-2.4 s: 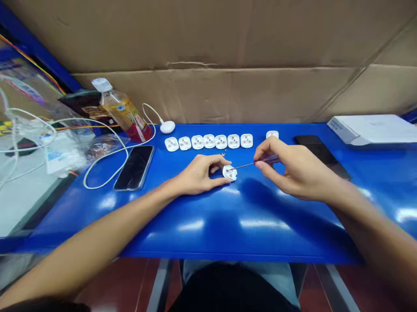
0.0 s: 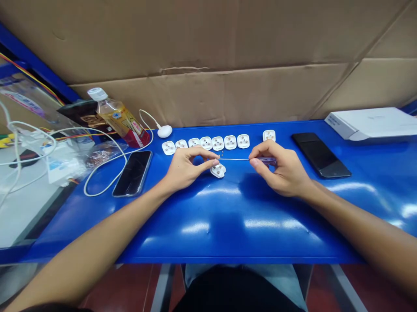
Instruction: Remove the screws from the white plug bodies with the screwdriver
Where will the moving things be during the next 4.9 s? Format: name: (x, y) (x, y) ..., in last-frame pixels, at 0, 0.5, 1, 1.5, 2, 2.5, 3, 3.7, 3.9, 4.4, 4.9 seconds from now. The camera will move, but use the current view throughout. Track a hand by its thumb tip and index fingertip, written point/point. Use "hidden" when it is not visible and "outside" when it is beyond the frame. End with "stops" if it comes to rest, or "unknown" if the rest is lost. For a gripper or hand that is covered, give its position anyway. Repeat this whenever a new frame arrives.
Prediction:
small screwdriver with red and clear handle: (248, 159) (249, 163) (248, 163) (245, 163) (246, 155) (247, 167) stops
left hand: (219, 161)/(218, 158) (221, 167)/(224, 165) (222, 168)/(225, 166) (220, 162)/(221, 163) (219, 161)/(219, 160) (221, 171)/(230, 165) (223, 182)/(227, 156) (222, 180)/(224, 162) stops
right hand: (252, 161)/(252, 162) (252, 166)/(254, 163) (250, 166)/(250, 159) (287, 122)/(288, 123) (255, 159)/(249, 153) (255, 171)/(246, 170) (254, 171)/(245, 169) (253, 174)/(244, 171) (252, 173)/(244, 171) (253, 177)/(241, 175) (250, 173)/(247, 166)

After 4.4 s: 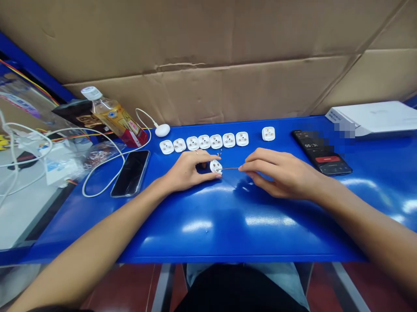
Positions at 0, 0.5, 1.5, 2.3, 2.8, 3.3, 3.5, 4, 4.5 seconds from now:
right hand: (251, 175)/(240, 174) (249, 172)/(245, 165) (240, 159)/(242, 155) (242, 160)/(240, 159) (244, 165)/(240, 161) (242, 165)/(239, 158) stops

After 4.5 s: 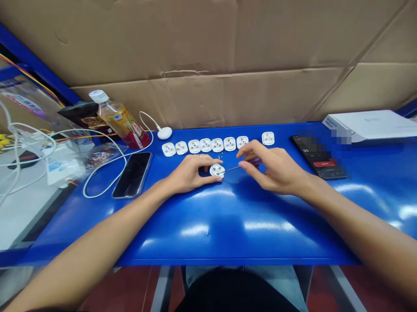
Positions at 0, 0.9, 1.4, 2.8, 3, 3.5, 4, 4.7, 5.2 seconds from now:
small screwdriver with red and clear handle: (241, 166) (238, 167) (246, 150) (240, 156) (239, 157) (240, 156) (241, 157) (244, 157) (244, 161)
left hand: (223, 181)/(225, 164) (224, 181)/(224, 167) (219, 177)/(224, 160) (217, 159)/(217, 156) (216, 157)/(216, 155) (215, 157)/(217, 155) (215, 162)/(217, 161) (219, 168)/(220, 153) (219, 177)/(222, 159)
right hand: (242, 166)/(239, 161) (237, 165)/(242, 170) (246, 146)/(252, 151) (244, 157)/(245, 161) (245, 157)/(244, 160) (246, 157)/(245, 160) (244, 156)/(246, 160) (248, 156)/(248, 160) (248, 158)/(249, 161)

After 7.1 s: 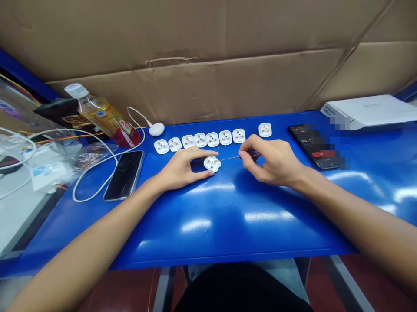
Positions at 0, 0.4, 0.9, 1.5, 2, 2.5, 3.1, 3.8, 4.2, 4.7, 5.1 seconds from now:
small screwdriver with red and clear handle: (239, 156) (239, 156) (239, 156) (238, 157) (237, 158) (237, 157) (237, 157) (237, 156) (235, 161) (236, 162) (236, 166)
right hand: (243, 154)/(244, 157) (243, 156)/(243, 159) (243, 157)/(242, 159) (244, 161)/(237, 160) (239, 159)/(238, 156) (238, 158)/(236, 155) (237, 158)/(237, 153) (240, 160)/(235, 156) (241, 165)/(234, 168) (244, 166)/(234, 170) (242, 168)/(234, 173)

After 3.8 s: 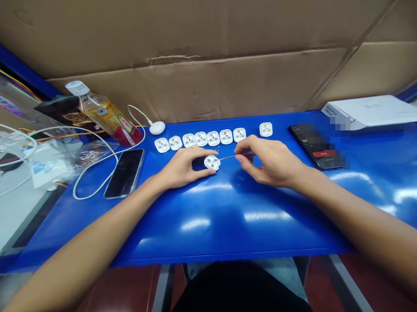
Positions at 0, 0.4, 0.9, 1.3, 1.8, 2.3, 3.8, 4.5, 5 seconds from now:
small screwdriver with red and clear handle: (237, 155) (236, 160) (237, 161) (237, 166) (240, 158) stops
left hand: (217, 172)/(220, 154) (217, 172)/(220, 154) (216, 173)/(220, 155) (217, 173)/(219, 154) (216, 168)/(221, 151) (215, 162)/(219, 158) (218, 174)/(218, 155) stops
right hand: (240, 159)/(236, 155) (242, 164)/(234, 167) (245, 165)/(235, 169) (243, 168)/(235, 172) (248, 162)/(239, 167) (246, 165)/(240, 169) (244, 159)/(239, 160) stops

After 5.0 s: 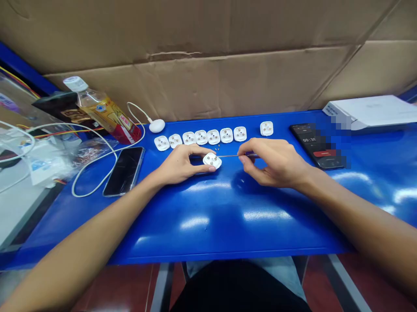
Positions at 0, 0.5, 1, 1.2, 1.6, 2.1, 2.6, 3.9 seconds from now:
left hand: (218, 171)/(218, 157) (218, 170)/(218, 158) (218, 170)/(218, 157) (218, 171)/(218, 158) (218, 175)/(219, 158) (218, 173)/(218, 156) (218, 174)/(219, 156) (213, 156)/(220, 154)

